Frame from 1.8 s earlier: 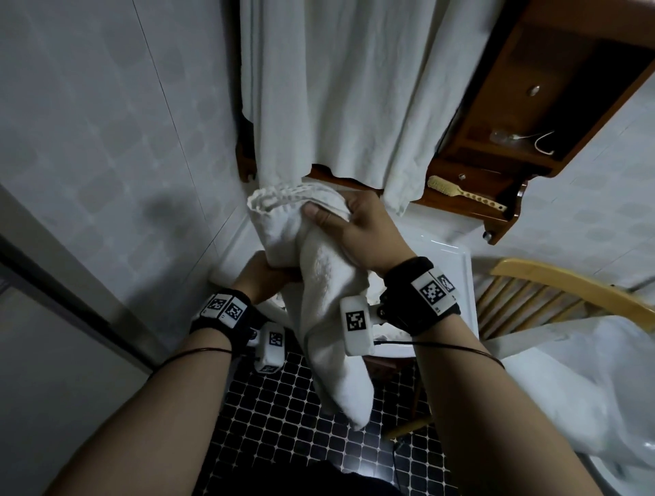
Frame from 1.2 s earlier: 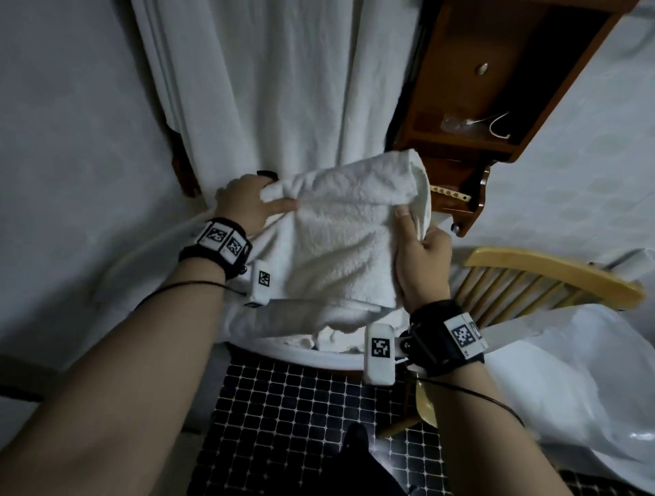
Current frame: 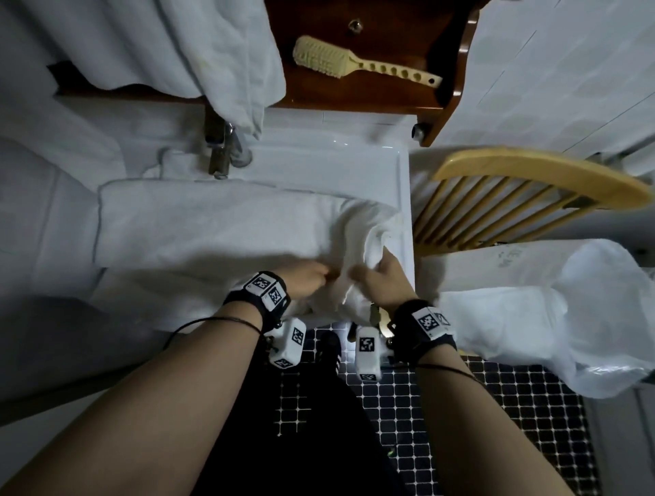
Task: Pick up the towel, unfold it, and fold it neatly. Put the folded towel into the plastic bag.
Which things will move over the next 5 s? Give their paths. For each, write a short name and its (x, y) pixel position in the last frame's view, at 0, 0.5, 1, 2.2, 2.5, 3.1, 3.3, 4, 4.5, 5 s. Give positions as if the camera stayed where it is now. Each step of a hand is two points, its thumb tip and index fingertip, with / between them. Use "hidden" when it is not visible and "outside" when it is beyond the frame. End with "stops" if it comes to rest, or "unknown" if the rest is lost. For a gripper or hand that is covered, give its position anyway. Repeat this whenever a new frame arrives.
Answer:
white towel: (246, 240) (221, 235) (223, 239) (223, 242) (226, 249) (175, 245) (174, 262) (567, 352) outside outside
left hand: (322, 280)/(332, 289) (228, 242)/(243, 220) (243, 275)/(262, 239) (187, 252)/(185, 227) (205, 267)/(204, 244) (152, 243)/(161, 225) (160, 262)/(204, 237) (492, 312)/(478, 282) outside outside
right hand: (354, 272)/(357, 263) (242, 273)/(260, 225) (274, 247)/(308, 242) (202, 268)/(210, 227) (230, 265)/(276, 249) (183, 288)/(201, 251) (200, 310)/(205, 263) (599, 370)/(601, 313) outside outside

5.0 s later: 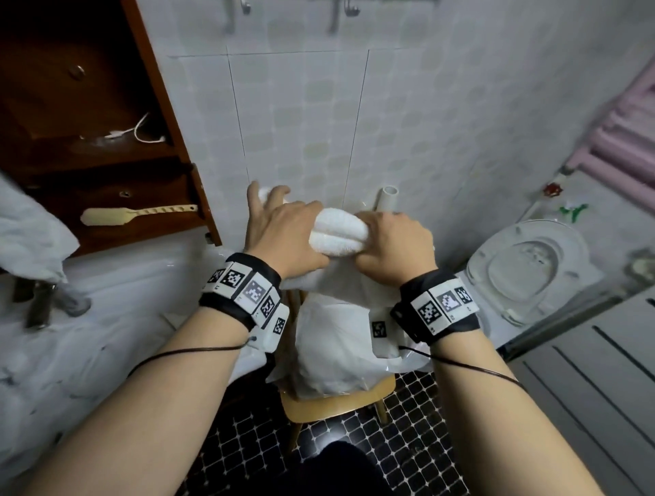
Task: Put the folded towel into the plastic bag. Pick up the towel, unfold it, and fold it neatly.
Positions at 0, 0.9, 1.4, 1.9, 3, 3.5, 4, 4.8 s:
white towel: (336, 235) (360, 271) (358, 311) (335, 325) (343, 332) (349, 318) stops
translucent plastic bag: (338, 343) (373, 350) (376, 336) (362, 334) (362, 324) (354, 321) (347, 307) (365, 317)
left hand: (330, 258)/(316, 227) (326, 313)/(311, 298) (330, 313)/(326, 286) (315, 327)/(314, 296) (309, 324)/(312, 301) (302, 313)/(304, 292) (279, 297)/(283, 287) (253, 290)/(259, 304)
right hand: (367, 253)/(358, 231) (399, 280)/(407, 268) (381, 308)/(361, 291) (361, 330)/(337, 301) (371, 354)/(353, 321) (406, 310)/(400, 286) (417, 266)/(403, 260) (294, 278)/(283, 270)

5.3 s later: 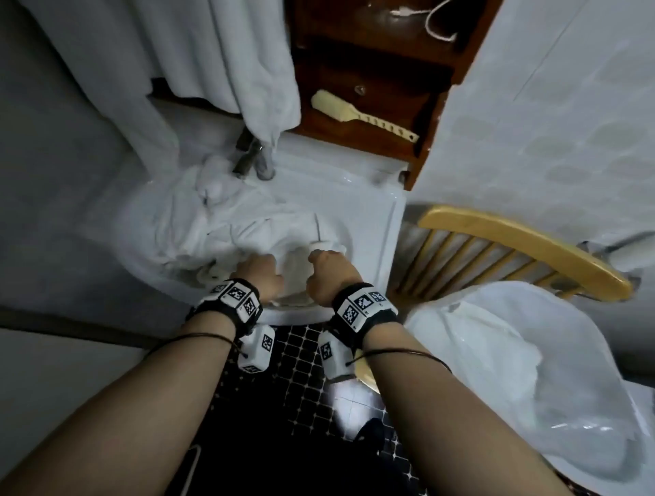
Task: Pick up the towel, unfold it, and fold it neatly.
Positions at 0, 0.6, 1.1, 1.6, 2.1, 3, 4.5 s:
white towel: (256, 235) (256, 235) (251, 225) (247, 257) (281, 287) (188, 356) (149, 400)
left hand: (278, 277)/(271, 267) (239, 235)/(228, 203) (247, 241)/(238, 249) (237, 294)/(248, 242) (172, 223)/(201, 202) (109, 303)/(140, 293) (161, 351)/(183, 315)
right hand: (317, 280)/(314, 264) (277, 278)/(269, 249) (243, 268)/(275, 230) (258, 264)/(266, 258) (333, 292)/(328, 291) (232, 374)/(194, 337) (81, 344)/(79, 340)

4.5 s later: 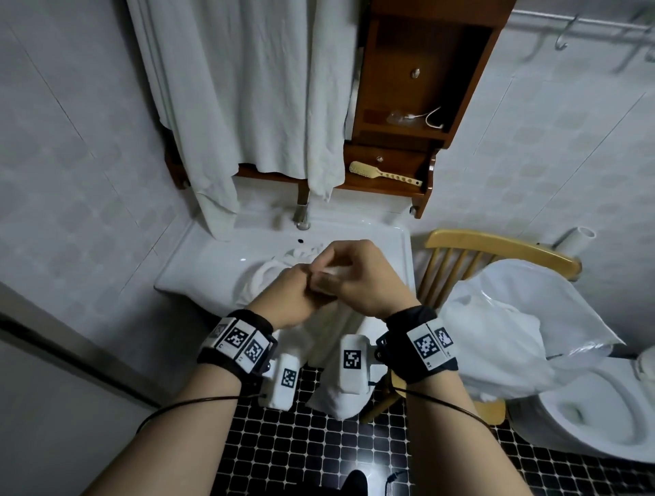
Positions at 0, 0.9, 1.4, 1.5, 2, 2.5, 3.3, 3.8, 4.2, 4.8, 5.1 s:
white towel: (327, 332) (319, 326) (331, 310) (325, 316) (308, 331) (304, 322) (301, 326) (310, 322) (309, 323) (319, 273) (352, 265)
left hand: (339, 292)/(340, 276) (322, 276)/(316, 284) (304, 307)/(272, 315) (313, 302)/(285, 310) (322, 303)/(315, 291) (295, 303)/(289, 303) (297, 278)/(289, 291) (293, 280)/(309, 285) (298, 285)/(302, 294) (286, 218)/(293, 211) (328, 171)/(353, 167)
right hand: (315, 278)/(317, 273) (359, 255)/(346, 264) (391, 261)/(404, 245) (372, 270)/(389, 238) (299, 315)/(301, 286) (306, 291)/(330, 300) (298, 312)/(315, 315) (310, 279)/(318, 285) (308, 279)/(322, 276) (327, 282)/(329, 279) (405, 272)/(400, 264)

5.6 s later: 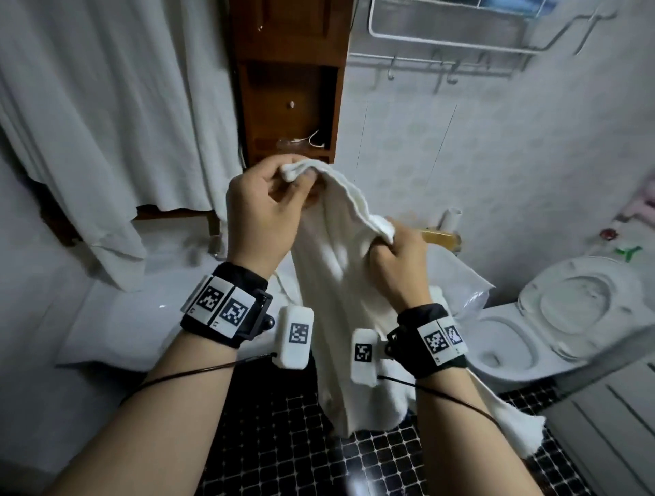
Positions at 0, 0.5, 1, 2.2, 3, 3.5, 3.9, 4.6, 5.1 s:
white towel: (348, 302) (287, 331) (216, 318) (240, 326) (212, 338) (200, 352) (206, 349) (217, 349) (213, 349)
left hand: (306, 171)/(303, 164) (239, 198)/(240, 208) (194, 201)/(191, 230) (158, 206)/(159, 229) (183, 208)/(177, 230) (158, 218)/(159, 243) (152, 217)/(154, 244) (144, 208)/(155, 233) (122, 209)/(133, 230)
right hand: (383, 245)/(372, 244) (319, 292)/(320, 297) (246, 313)/(235, 306) (303, 325)/(290, 329) (237, 338)/(241, 319) (213, 321)/(214, 318) (223, 313)/(235, 323) (243, 364)/(269, 364) (260, 362)/(245, 356)

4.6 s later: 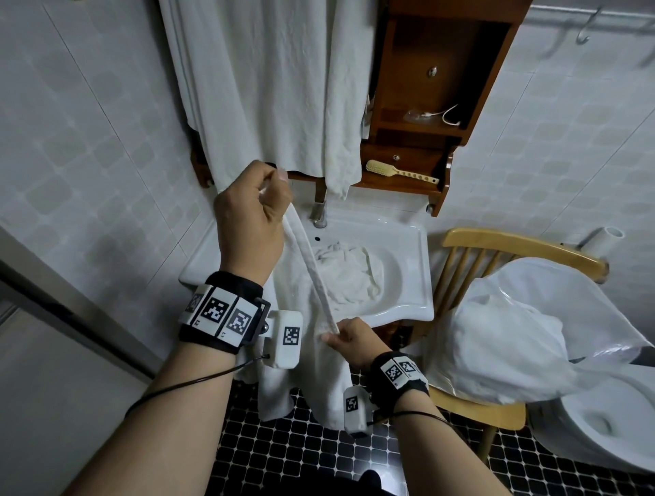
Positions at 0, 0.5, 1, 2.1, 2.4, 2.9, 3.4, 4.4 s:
white towel: (305, 317) (301, 315) (300, 311) (312, 309) (326, 317) (317, 338) (291, 313) (301, 307)
left hand: (274, 168)/(277, 193) (255, 165)/(259, 187) (253, 165)/(256, 185) (210, 283)/(231, 276) (317, 301)/(321, 269) (318, 260)/(321, 259) (291, 247)/(285, 233) (265, 224)/(267, 211)
right hand: (322, 335)/(347, 345) (338, 339)/(325, 329) (322, 330)/(325, 344) (377, 266)/(368, 259) (336, 263)/(332, 255) (323, 266)/(333, 268) (331, 292)/(324, 277) (332, 348)/(349, 346)

